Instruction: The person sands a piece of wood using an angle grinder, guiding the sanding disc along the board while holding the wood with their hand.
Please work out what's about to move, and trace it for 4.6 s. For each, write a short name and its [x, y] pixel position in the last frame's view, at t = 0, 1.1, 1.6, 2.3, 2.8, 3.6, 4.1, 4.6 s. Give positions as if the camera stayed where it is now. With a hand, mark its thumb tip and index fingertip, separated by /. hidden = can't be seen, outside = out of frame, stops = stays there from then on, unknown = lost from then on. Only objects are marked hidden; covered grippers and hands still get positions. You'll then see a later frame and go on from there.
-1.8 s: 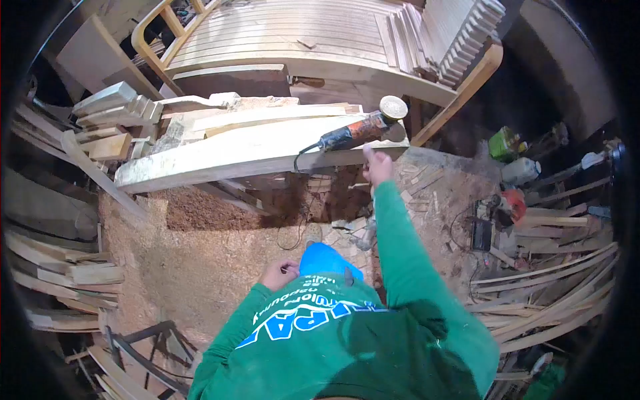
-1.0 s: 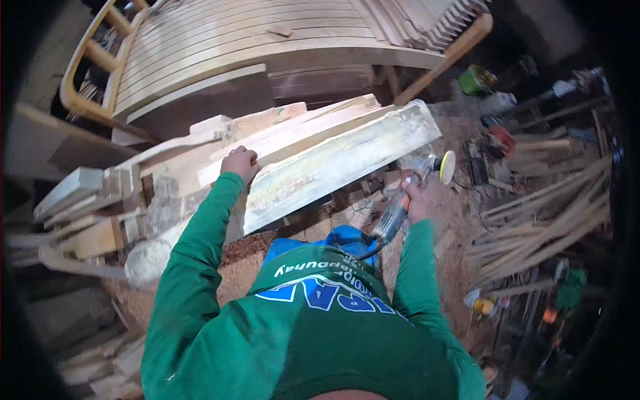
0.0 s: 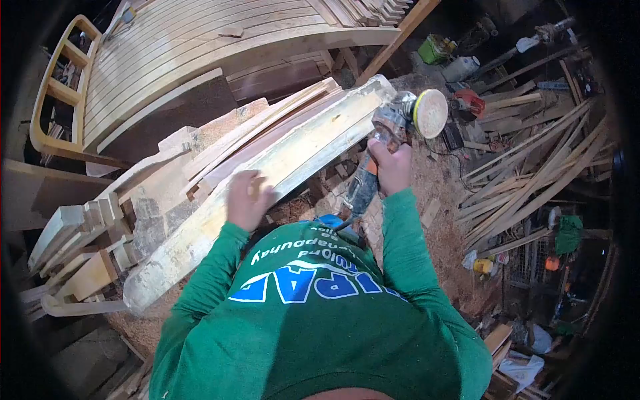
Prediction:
orange and black angle grinder with sanding disc: [380, 152] [332, 146] [254, 215] [376, 118] [366, 125] [316, 150] [241, 215] [221, 233]
thin curved pale wooden slat: [308, 138] [239, 175] [239, 175] [294, 123] [324, 120] [279, 140] [195, 210] [180, 222]
left hand: [270, 190]/[258, 172] [334, 216]/[325, 206] [205, 224]/[203, 222] [255, 184]/[244, 182] [247, 180]/[237, 176] [230, 187]/[227, 183] [167, 236]/[162, 232] [165, 241]/[160, 237]
right hand: [370, 140]/[381, 138] [318, 147]/[322, 137] [263, 234]/[268, 209] [365, 129]/[372, 124] [356, 133]/[360, 136] [305, 158]/[311, 160] [232, 227]/[245, 216] [212, 249]/[232, 229]

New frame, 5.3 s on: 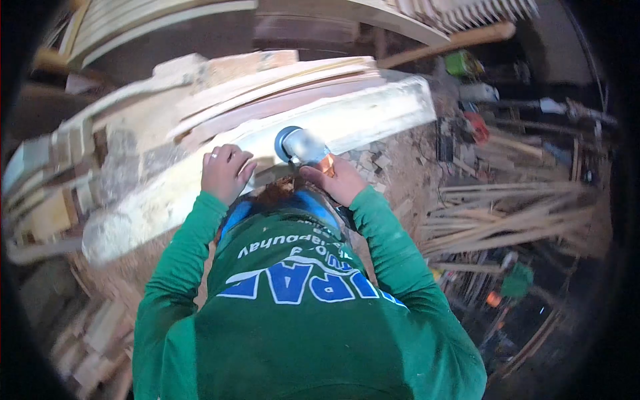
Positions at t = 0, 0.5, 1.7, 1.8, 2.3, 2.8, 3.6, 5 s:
orange and black angle grinder with sanding disc: [320, 165] [401, 134] [298, 176] [271, 181] [225, 198] [338, 152] [434, 125] [242, 189]
thin curved pale wooden slat: [325, 127] [369, 115] [276, 147] [263, 149] [261, 151] [323, 122] [343, 116] [276, 143]
left hand: [252, 165]/[250, 157] [319, 143]/[319, 133] [179, 195]/[163, 175] [164, 194]/[149, 177] [163, 191]/[158, 175] [262, 163]/[254, 149] [293, 132]/[284, 121] [173, 189]/[167, 182]
right hand: [303, 173]/[309, 163] [395, 135]/[389, 145] [279, 185]/[286, 176] [254, 192]/[265, 181] [208, 217]/[236, 199] [320, 157]/[326, 153] [435, 108]/[422, 119] [226, 209]/[248, 191]

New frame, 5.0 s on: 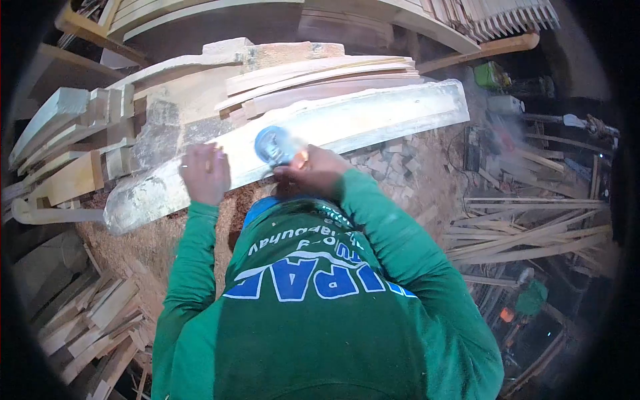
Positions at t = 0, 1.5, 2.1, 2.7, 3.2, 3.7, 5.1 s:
orange and black angle grinder with sanding disc: [295, 160] [464, 131] [377, 141] [281, 164] [406, 125] [467, 133] [504, 202]
thin curved pale wooden slat: [325, 125] [384, 109] [325, 129] [330, 124] [381, 113] [381, 113] [406, 115]
left hand: [221, 154]/[215, 146] [371, 127]/[373, 113] [226, 174]/[207, 158] [205, 172]/[192, 157] [384, 183]/[380, 165] [429, 191]/[425, 179] [372, 144]/[376, 121]
right hand: [279, 176]/[298, 165] [465, 115]/[457, 122] [362, 144]/[363, 144] [270, 181]/[288, 171] [392, 130]/[395, 123] [459, 123]/[457, 123] [501, 195]/[501, 189]

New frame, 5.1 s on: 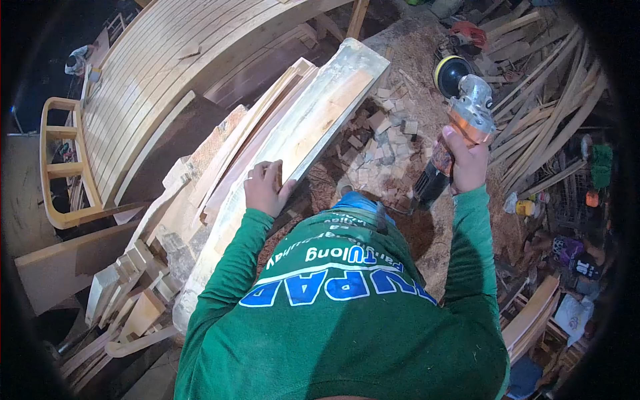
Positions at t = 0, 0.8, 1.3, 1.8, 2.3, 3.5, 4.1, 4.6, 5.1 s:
orange and black angle grinder with sanding disc: [460, 135] [448, 128] [447, 128] [450, 125] [444, 133] [397, 139] [401, 116] [331, 122] [289, 202]
thin curved pale wooden slat: [320, 120] [323, 124] [319, 124] [349, 114] [358, 133] [319, 123] [364, 136] [364, 136] [229, 201]
left hand: [291, 183]/[278, 163] [287, 188]/[283, 174] [286, 194]/[278, 158] [292, 203]/[285, 153] [288, 221]/[279, 171] [289, 179]/[283, 148] [378, 222]/[388, 187] [352, 223]/[360, 196] [247, 252]/[234, 240]
right hand: [447, 130]/[446, 121] [432, 128]/[434, 115] [434, 126]/[436, 116] [430, 128]/[433, 93] [422, 145]/[421, 105] [380, 154]/[389, 136] [385, 116]/[386, 104] [309, 141]/[312, 134] [287, 223]/[283, 203]

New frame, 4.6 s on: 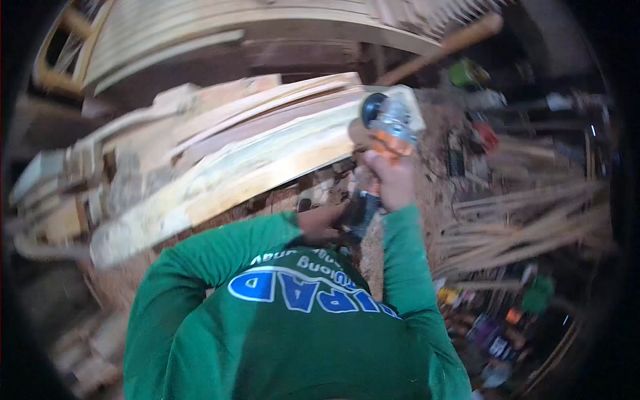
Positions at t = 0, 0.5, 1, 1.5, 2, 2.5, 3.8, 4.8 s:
orange and black angle grinder with sanding disc: [387, 150] [302, 195] [315, 187] [373, 164] [255, 209] [217, 223] [318, 187] [427, 143]
thin curved pale wooden slat: [298, 158] [290, 160] [285, 166] [286, 166] [235, 188] [205, 204] [279, 162] [345, 135]
left hand: [346, 243]/[362, 223] [220, 220]/[212, 200] [209, 227]/[197, 201] [210, 227]/[199, 200] [166, 213]/[161, 205] [151, 225]/[148, 219] [224, 198]/[217, 191] [277, 167]/[265, 167]
right hand: [368, 155]/[369, 150] [290, 215]/[291, 192] [295, 196]/[304, 187] [361, 164]/[363, 168] [238, 224]/[251, 210] [202, 240]/[219, 224] [296, 192]/[306, 185] [420, 131]/[418, 142]

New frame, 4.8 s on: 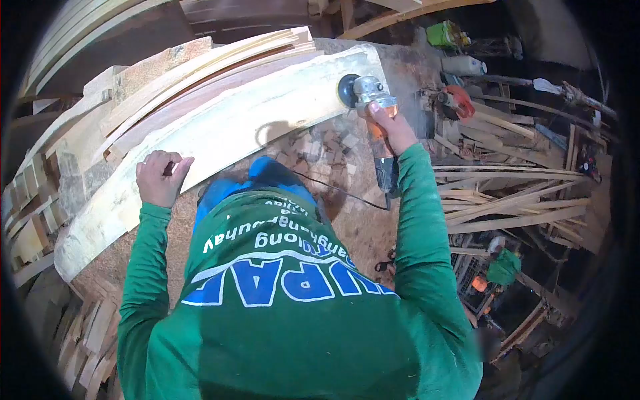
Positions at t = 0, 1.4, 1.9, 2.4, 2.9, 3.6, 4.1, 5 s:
orange and black angle grinder with sanding disc: [380, 120] [180, 215] [142, 238] [192, 213] [292, 160] [392, 120] [292, 150] [138, 234]
thin curved pale wooden slat: [265, 117] [160, 186] [133, 208] [156, 187] [228, 141] [258, 120] [202, 152] [135, 200]
left hand: [190, 162]/[178, 164] [112, 220]/[110, 213] [93, 234]/[90, 226] [123, 222]/[117, 215] [181, 193]/[176, 176] [197, 174]/[192, 159] [130, 198]/[123, 189] [75, 226]/[71, 221]
right hand: [371, 107]/[370, 117] [163, 230]/[178, 209] [129, 257]/[145, 229] [175, 225]/[190, 206] [272, 160]/[285, 158] [389, 105]/[382, 116] [273, 148]/[282, 151] [124, 253]/[147, 224]

